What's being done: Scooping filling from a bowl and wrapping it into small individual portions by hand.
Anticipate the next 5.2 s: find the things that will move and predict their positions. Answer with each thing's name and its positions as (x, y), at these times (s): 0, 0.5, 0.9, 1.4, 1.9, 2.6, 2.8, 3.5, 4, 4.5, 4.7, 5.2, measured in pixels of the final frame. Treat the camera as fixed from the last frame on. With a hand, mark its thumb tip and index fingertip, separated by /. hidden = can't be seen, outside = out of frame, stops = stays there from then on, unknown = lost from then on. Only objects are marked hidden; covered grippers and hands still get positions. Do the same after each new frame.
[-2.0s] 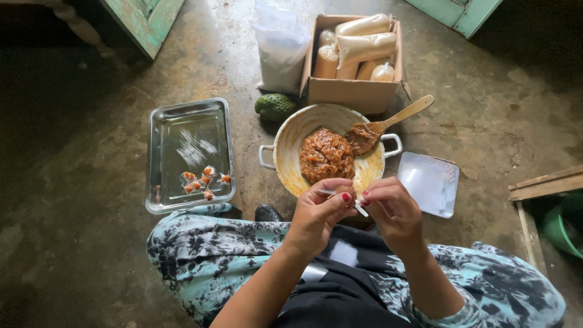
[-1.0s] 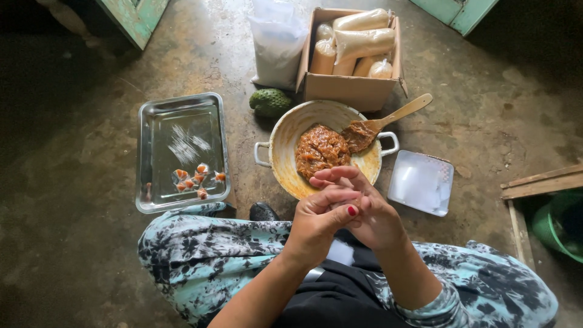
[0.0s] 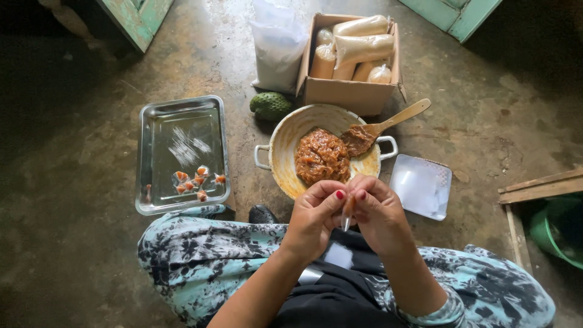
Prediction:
plastic-wrapped orange sweet: (349, 206) (349, 198) (347, 192) (347, 189) (350, 187) (347, 193) (353, 185) (354, 187) (346, 184) (344, 184) (346, 180) (361, 191)
left hand: (341, 191)/(346, 190) (339, 186)/(344, 184) (337, 185)/(341, 176) (341, 187)/(341, 177) (342, 189)/(345, 178) (335, 188)/(328, 174) (346, 194)/(347, 181) (351, 195)/(352, 188) (336, 184)/(336, 170) (333, 183)/(331, 170) (335, 182)/(331, 168) (356, 198)/(356, 187)
right hand: (361, 191)/(358, 198) (362, 193)/(362, 179) (354, 201)/(353, 181) (357, 194)/(354, 180) (361, 193)/(355, 182) (363, 188)/(354, 186) (364, 190)/(359, 186) (367, 192)/(355, 188) (348, 182)/(348, 171) (349, 183)/(351, 182) (357, 188)/(354, 178) (369, 193)/(365, 192)

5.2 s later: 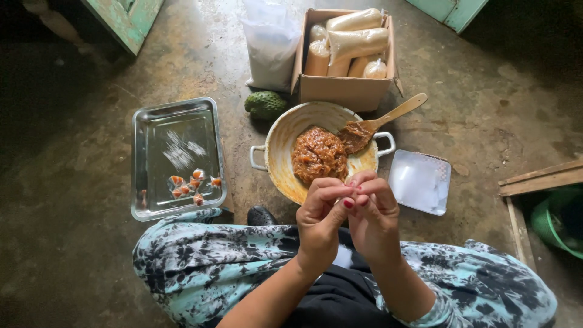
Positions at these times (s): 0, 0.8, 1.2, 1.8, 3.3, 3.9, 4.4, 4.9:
plastic-wrapped orange sweet: (354, 192) (355, 196) (330, 179) (189, 181) stops
small metal spoon: (344, 201) (344, 201) (344, 201) (344, 201) (319, 178) stops
left hand: (351, 199)/(350, 188) (350, 201)/(351, 197) (316, 174)/(319, 171) (210, 162)/(196, 165) (277, 206)/(275, 200) (313, 231)/(311, 229) (325, 248)/(321, 242) (335, 256)/(334, 252)
right hand: (364, 193)/(360, 192) (362, 201)/(360, 200) (371, 184)/(362, 177) (352, 219)/(358, 203) (335, 195)/(331, 197) (338, 195)/(330, 196) (338, 193)/(330, 193) (341, 195)/(332, 197)

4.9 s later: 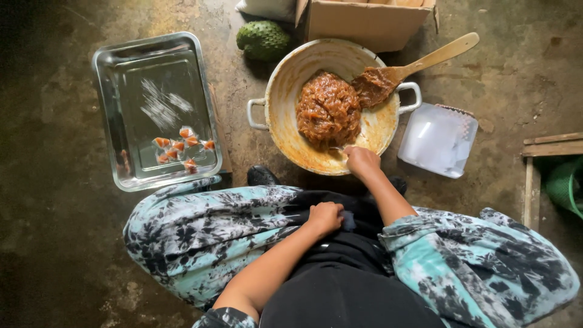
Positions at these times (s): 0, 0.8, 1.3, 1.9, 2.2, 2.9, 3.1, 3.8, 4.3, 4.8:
left hand: (342, 218)/(342, 213) (341, 213)/(340, 210) (340, 212)/(342, 212) (339, 212)/(342, 212) (341, 214)/(342, 214) (342, 214)/(344, 214) (345, 215)/(345, 214) (341, 211)/(343, 212) (338, 210)/(343, 210) (333, 209)/(340, 210)
right hand: (352, 155)/(342, 155) (353, 156)/(344, 156) (351, 157)/(344, 157) (350, 156)/(342, 152) (352, 157)/(348, 156) (348, 158)/(346, 158) (342, 167)/(339, 163) (347, 167)/(347, 165) (348, 161)/(342, 157) (356, 157)/(349, 155)

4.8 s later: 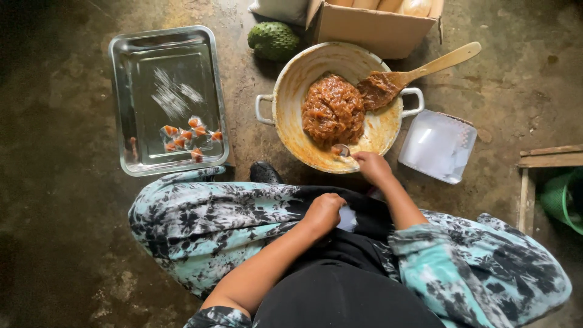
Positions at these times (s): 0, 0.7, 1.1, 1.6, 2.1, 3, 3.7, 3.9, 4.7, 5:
small metal spoon: (344, 152) (356, 131) (373, 141) (372, 163) (381, 181) (386, 162) (356, 161) (361, 164) stops
clear plastic wrapper with orange filling: (344, 215) (330, 150) (341, 140) (355, 155) (365, 166) (347, 169) (345, 174) (345, 178) (347, 182) (350, 187)
left hand: (334, 207)/(341, 209) (314, 159)/(318, 143) (328, 151)/(325, 126) (349, 170)/(343, 129) (357, 179)/(350, 138) (336, 178)/(326, 140) (328, 181)/(328, 148) (329, 183)/(331, 151) (331, 180)/(335, 153) (337, 179)/(349, 159)
right hand: (358, 160)/(351, 157) (375, 152)/(367, 141) (387, 167)/(380, 145) (383, 178)/(378, 163) (382, 188)/(380, 190) (399, 176)/(397, 165) (363, 166)/(366, 161) (362, 153)/(350, 151) (363, 187)/(354, 175) (373, 188)/(357, 180)

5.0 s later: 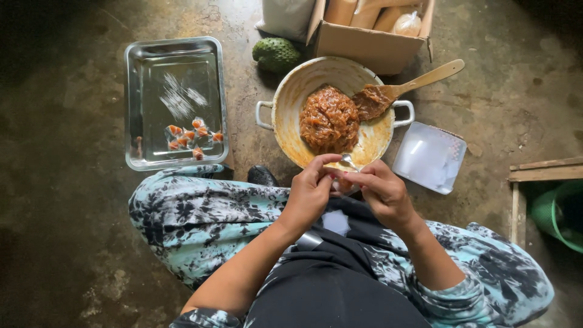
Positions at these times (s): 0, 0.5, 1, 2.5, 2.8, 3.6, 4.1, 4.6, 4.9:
clear plastic wrapper with orange filling: (340, 181) (353, 177) (364, 177) (374, 192) (363, 183) (366, 194) (364, 183) (370, 183) (378, 189)
left hand: (328, 175)/(340, 156) (353, 191)/(354, 166) (364, 187)/(362, 164) (369, 203)/(372, 181) (344, 181)/(359, 164) (357, 181)/(360, 180) (349, 172)/(355, 163) (361, 186)/(364, 176) (372, 197)/(371, 184)
right hand: (362, 183)/(346, 174) (372, 183)/(366, 158) (379, 192)/(382, 191) (388, 193)/(361, 152) (376, 190)/(373, 191) (383, 178)/(372, 188) (368, 193)/(369, 172) (381, 192)/(379, 182) (389, 204)/(387, 193)

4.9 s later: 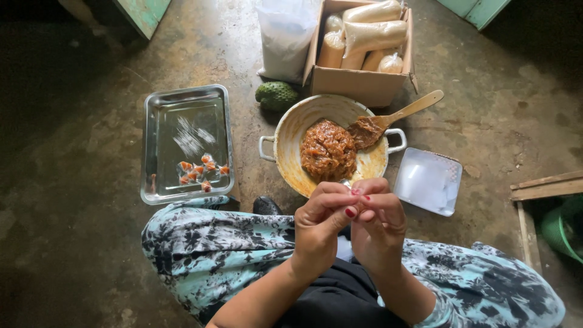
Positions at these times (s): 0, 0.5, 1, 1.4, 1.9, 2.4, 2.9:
clear plastic wrapper with orange filling: (358, 204) (361, 205) (362, 202) (365, 203) (356, 192) (345, 186) (345, 189)
left hand: (354, 212)/(352, 200) (358, 210)/(355, 203) (357, 209)/(358, 197) (361, 210)/(361, 204) (346, 191)/(355, 187) (335, 187)/(335, 176) (335, 188)/(334, 176)
right hand: (367, 216)/(365, 206) (393, 205)/(372, 181) (379, 207)/(371, 204) (375, 211)/(366, 207) (378, 193)/(365, 189) (350, 184)/(351, 181) (356, 184)/(353, 183)

